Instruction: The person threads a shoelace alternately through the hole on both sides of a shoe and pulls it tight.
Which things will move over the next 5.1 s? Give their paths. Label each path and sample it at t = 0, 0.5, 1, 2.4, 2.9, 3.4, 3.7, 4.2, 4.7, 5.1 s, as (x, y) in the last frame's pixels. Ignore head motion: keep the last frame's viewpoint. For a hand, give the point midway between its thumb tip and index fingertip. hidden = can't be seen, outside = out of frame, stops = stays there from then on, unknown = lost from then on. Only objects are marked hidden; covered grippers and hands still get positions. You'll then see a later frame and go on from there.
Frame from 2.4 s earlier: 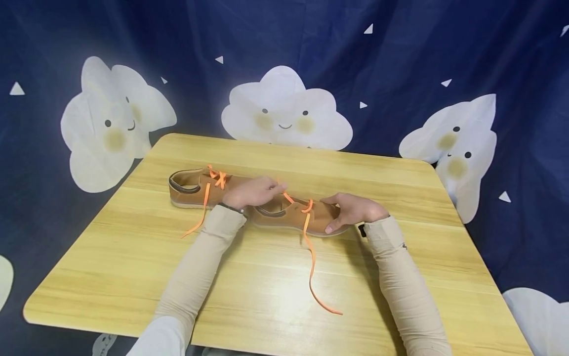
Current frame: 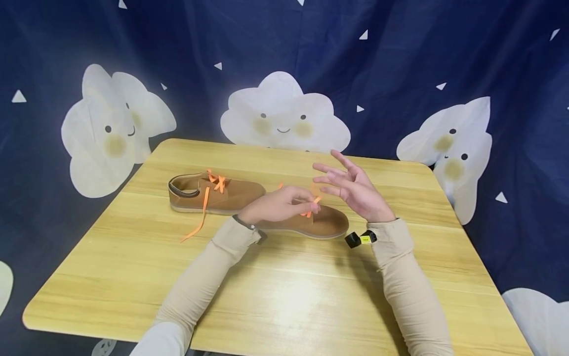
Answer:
left hand: (315, 210) (317, 198) (318, 196) (301, 215) (303, 218) (307, 212) (304, 209) (301, 204) (310, 204) (309, 207)
right hand: (326, 163) (312, 189) (310, 190) (306, 195) (308, 202) (318, 227) (319, 227) (318, 227) (319, 227) (319, 223)

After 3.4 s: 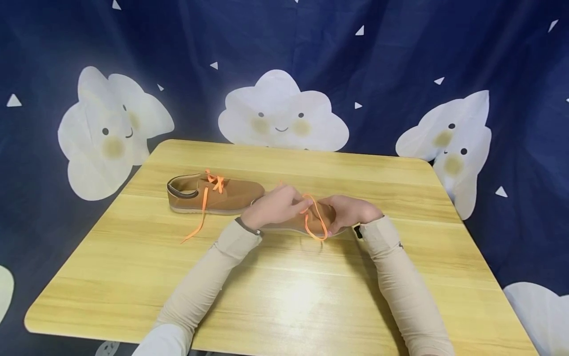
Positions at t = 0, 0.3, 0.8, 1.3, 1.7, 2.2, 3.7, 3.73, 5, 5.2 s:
orange shoelace: (312, 214) (312, 215) (311, 212) (308, 209) (308, 209) (303, 202) (292, 205) (292, 206) (297, 207) (297, 207)
left hand: (306, 211) (303, 208) (300, 203) (308, 203) (307, 206) (288, 200) (252, 227) (254, 227) (288, 210) (285, 210)
right hand: (317, 225) (318, 226) (317, 226) (318, 225) (319, 221) (321, 217) (315, 223) (315, 223) (291, 204) (288, 203)

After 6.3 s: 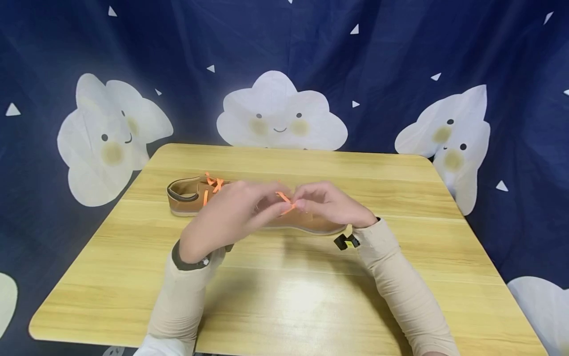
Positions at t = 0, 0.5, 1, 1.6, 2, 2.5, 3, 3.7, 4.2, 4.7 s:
orange shoelace: (290, 205) (305, 202) (306, 204) (304, 205) (304, 205) (303, 206) (305, 208) (306, 203) (298, 206) (292, 213)
left hand: (288, 206) (286, 201) (289, 210) (289, 210) (291, 207) (291, 206) (288, 212) (286, 214) (284, 242) (256, 277)
right hand: (292, 207) (307, 194) (304, 191) (297, 197) (296, 198) (293, 200) (296, 202) (312, 216) stops

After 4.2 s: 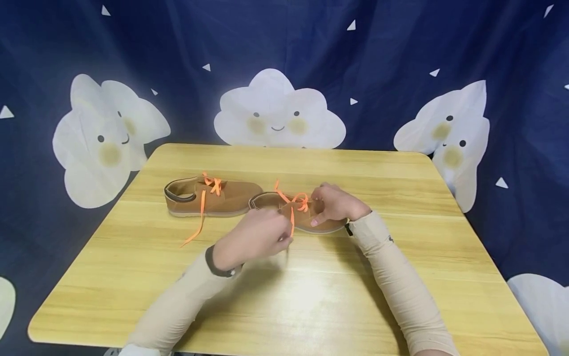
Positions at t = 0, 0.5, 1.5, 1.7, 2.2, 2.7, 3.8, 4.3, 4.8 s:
left hand: (282, 243) (254, 278) (273, 181) (280, 186) (280, 173) (276, 153) (289, 188) (290, 199) (291, 197)
right hand: (310, 213) (310, 215) (310, 215) (310, 215) (310, 216) (309, 217) (314, 151) (301, 185) (298, 205)

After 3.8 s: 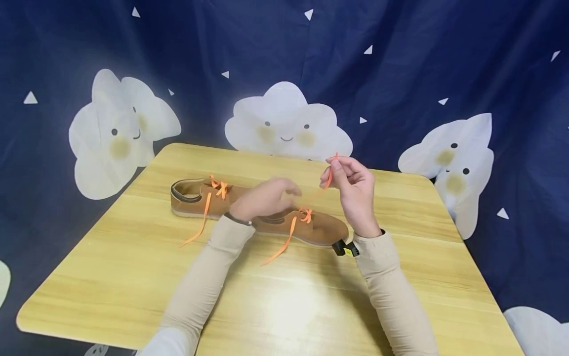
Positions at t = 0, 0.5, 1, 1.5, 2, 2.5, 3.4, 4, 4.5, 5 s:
left hand: (297, 197) (296, 208) (297, 206) (298, 206) (297, 205) (297, 196) (299, 178) (275, 132) (286, 187) (290, 198)
right hand: (328, 163) (310, 196) (304, 214) (302, 213) (305, 213) (317, 200) (318, 230) (319, 236) stops

